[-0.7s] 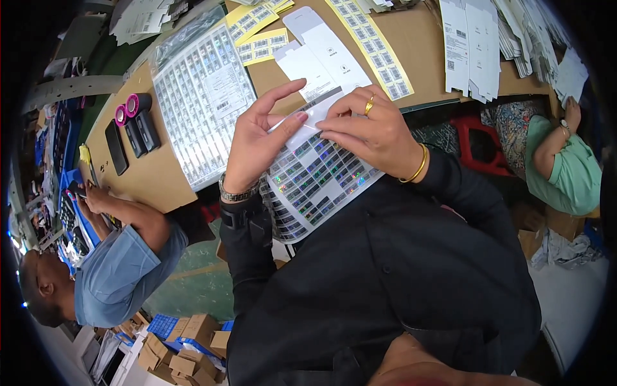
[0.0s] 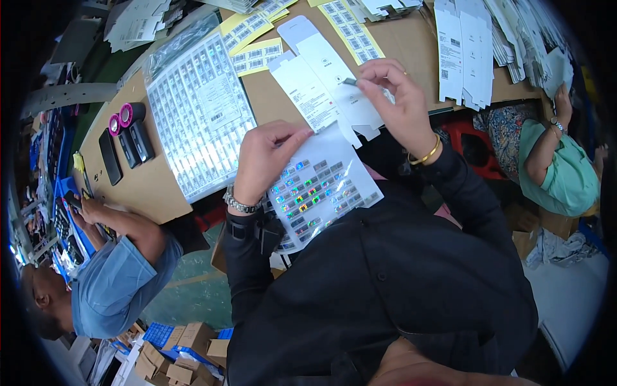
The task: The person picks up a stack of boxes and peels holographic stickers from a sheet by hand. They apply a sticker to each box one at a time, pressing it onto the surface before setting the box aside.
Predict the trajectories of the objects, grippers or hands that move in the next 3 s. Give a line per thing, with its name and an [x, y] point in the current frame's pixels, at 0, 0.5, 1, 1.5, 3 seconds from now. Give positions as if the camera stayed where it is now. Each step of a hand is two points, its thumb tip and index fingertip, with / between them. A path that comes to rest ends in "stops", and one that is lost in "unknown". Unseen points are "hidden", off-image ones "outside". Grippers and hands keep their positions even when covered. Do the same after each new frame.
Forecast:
holographic sticker sheet: [320, 188] [324, 172] [323, 171] [324, 171] hidden
small holographic sticker: [350, 82] [325, 88] [312, 90] stops
left hand: [303, 134]/[303, 128] [312, 129]/[309, 117] stops
right hand: [360, 94]/[360, 89] [337, 86]/[337, 79] [315, 87]/[319, 85] stops

